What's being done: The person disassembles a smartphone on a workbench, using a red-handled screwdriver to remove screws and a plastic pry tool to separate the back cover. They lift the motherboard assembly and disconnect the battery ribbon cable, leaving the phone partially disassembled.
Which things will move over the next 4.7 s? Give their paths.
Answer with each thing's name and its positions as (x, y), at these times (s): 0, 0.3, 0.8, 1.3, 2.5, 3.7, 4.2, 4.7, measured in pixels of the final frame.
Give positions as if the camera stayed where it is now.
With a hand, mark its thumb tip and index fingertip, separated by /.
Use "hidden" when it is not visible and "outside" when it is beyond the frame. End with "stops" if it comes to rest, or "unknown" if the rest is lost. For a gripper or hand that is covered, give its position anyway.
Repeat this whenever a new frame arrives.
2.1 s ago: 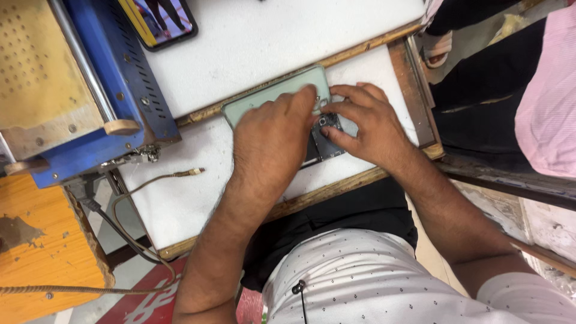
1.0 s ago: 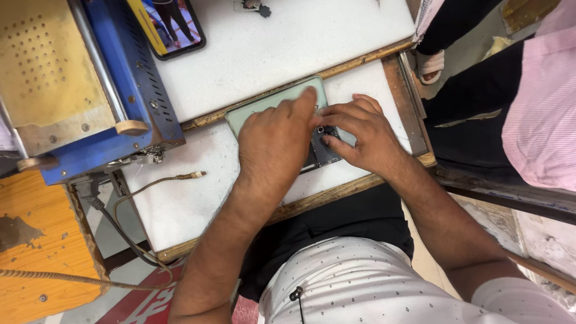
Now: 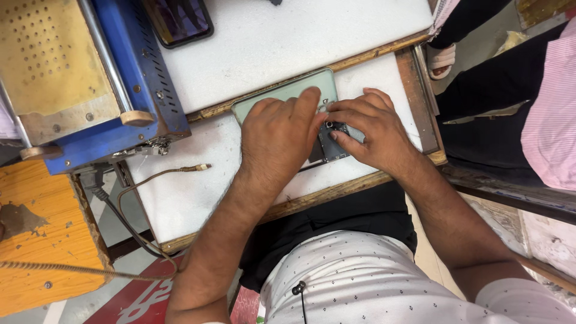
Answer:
red-handled screwdriver: hidden (288, 119) (244, 159) (299, 151) (256, 169) (224, 45) hidden hidden
left hand: (326, 117)/(314, 95) (300, 115)/(282, 94) (250, 161)/(247, 132) (297, 155)/(299, 136) (270, 165)/(257, 155) (214, 54)/(203, 31) unknown
right hand: (332, 137)/(328, 118) (331, 135)/(329, 119) (316, 135)/(318, 123) (327, 113)/(330, 108) (324, 109)/(332, 104) (355, 135)/(351, 126) (356, 134)/(354, 121) (346, 135)/(342, 119)

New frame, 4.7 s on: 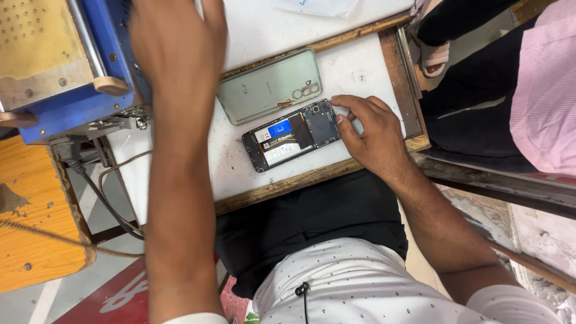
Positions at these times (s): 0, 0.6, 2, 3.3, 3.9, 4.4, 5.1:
red-handled screwdriver: hidden (215, 174) hidden hidden hidden hidden (215, 152)
left hand: outside (223, 167)/(218, 162) (321, 144)/(314, 129) (321, 129)/(313, 110) (318, 131)/(312, 118) (323, 133)/(310, 117) (232, 147)/(206, 136)
right hand: (339, 119)/(335, 101) (324, 157)/(323, 117) (321, 165)/(332, 125) (322, 148)/(328, 124) (324, 141)/(327, 125) (324, 140)/(326, 126) (318, 143)/(316, 136)

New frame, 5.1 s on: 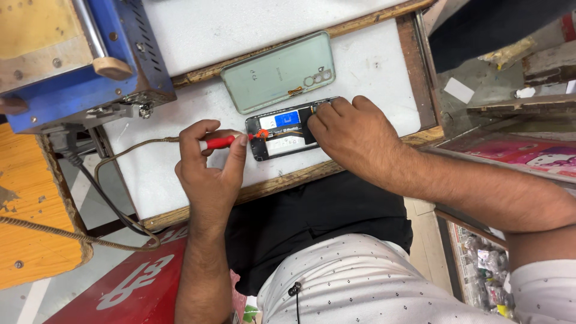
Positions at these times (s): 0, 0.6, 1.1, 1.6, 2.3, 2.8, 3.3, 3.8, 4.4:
red-handled screwdriver: (225, 141) (214, 152) (290, 151) (304, 142) (337, 147) hidden hidden hidden hidden
left hand: (242, 137)/(216, 124) (228, 148)/(203, 138) (303, 153)/(275, 132) (318, 143)/(298, 117) (341, 150)/(351, 132) (333, 147)/(346, 134) (341, 148)/(349, 138) (339, 145)/(345, 133) (330, 147)/(336, 123)
right hand: (331, 134)/(329, 126) (291, 91)/(295, 80) (351, 115)/(340, 110) (355, 140)/(345, 129) (353, 139)/(345, 129) (356, 140)/(347, 129) (355, 140)/(347, 130) (347, 146)/(343, 134) (338, 152)/(338, 135)

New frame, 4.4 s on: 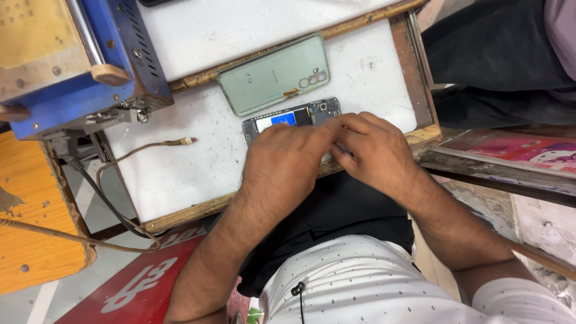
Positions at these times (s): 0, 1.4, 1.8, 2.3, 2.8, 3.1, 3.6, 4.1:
red-handled screwdriver: hidden hidden hidden hidden (317, 145) (336, 132) (340, 135) (369, 138)
left hand: (324, 146)/(329, 122) outside (306, 308)/(317, 289) (331, 298)/(350, 279) (334, 148)/(317, 121) (356, 136)/(344, 109) (357, 139)/(348, 115) (372, 142)/(396, 125)
right hand: (334, 151)/(333, 134) (285, 88)/(280, 78) (303, 88)/(299, 80) (353, 96)/(350, 89) (350, 151)/(344, 96) (349, 150)/(342, 93) (348, 148)/(344, 93) (350, 148)/(351, 103)

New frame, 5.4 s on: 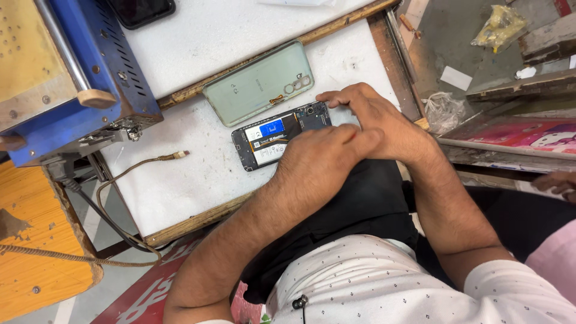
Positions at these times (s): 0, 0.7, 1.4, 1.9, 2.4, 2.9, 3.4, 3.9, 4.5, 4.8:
red-handled screwdriver: hidden hidden hidden (228, 141) (224, 145) (252, 131) (302, 91) hidden hidden hidden
left hand: (355, 144)/(364, 134) (346, 130)/(352, 119) (343, 130)/(347, 110) (242, 134)/(215, 124) (238, 139)/(214, 128) (268, 130)/(238, 110) (318, 92)/(303, 63) (332, 90)/(331, 66) (332, 88)/(316, 59) (338, 93)/(343, 59)
right hand: (329, 138)/(330, 99) (345, 130)/(329, 99) (345, 134)/(338, 122) (337, 140)/(336, 131) (275, 99)/(278, 93) (337, 113)/(333, 85) (333, 150)/(332, 84) (333, 149)/(341, 94) (332, 150)/(340, 99) (333, 149)/(339, 93)

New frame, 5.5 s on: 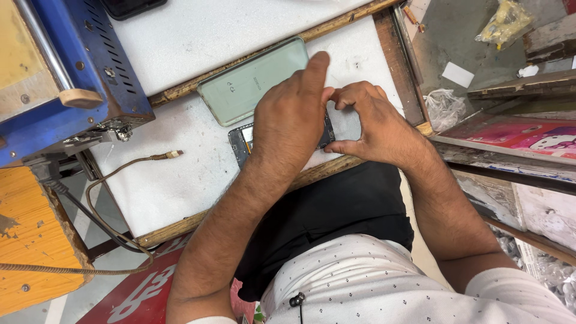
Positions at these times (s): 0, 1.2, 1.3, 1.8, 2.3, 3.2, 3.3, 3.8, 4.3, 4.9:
red-handled screwdriver: hidden hidden hidden hidden hidden hidden hidden (304, 88) (205, 154) (222, 165)
left hand: (332, 96)/(321, 59) (337, 103)/(341, 69) (335, 97)/(338, 71) (332, 91)/(350, 64) (325, 92)/(336, 53) (327, 98)/(339, 62) (326, 98)/(328, 56) (319, 96)/(306, 59) (219, 150)/(191, 135) (231, 161)/(209, 146)
right hand: (329, 156)/(336, 106) (330, 156)/(336, 99) (329, 156)/(337, 101) (329, 155)/(337, 101) (327, 153)/(336, 108) (328, 152)/(336, 106) (326, 153)/(334, 110) (327, 119)/(330, 92) (316, 108)/(320, 99) (256, 108)/(267, 98)

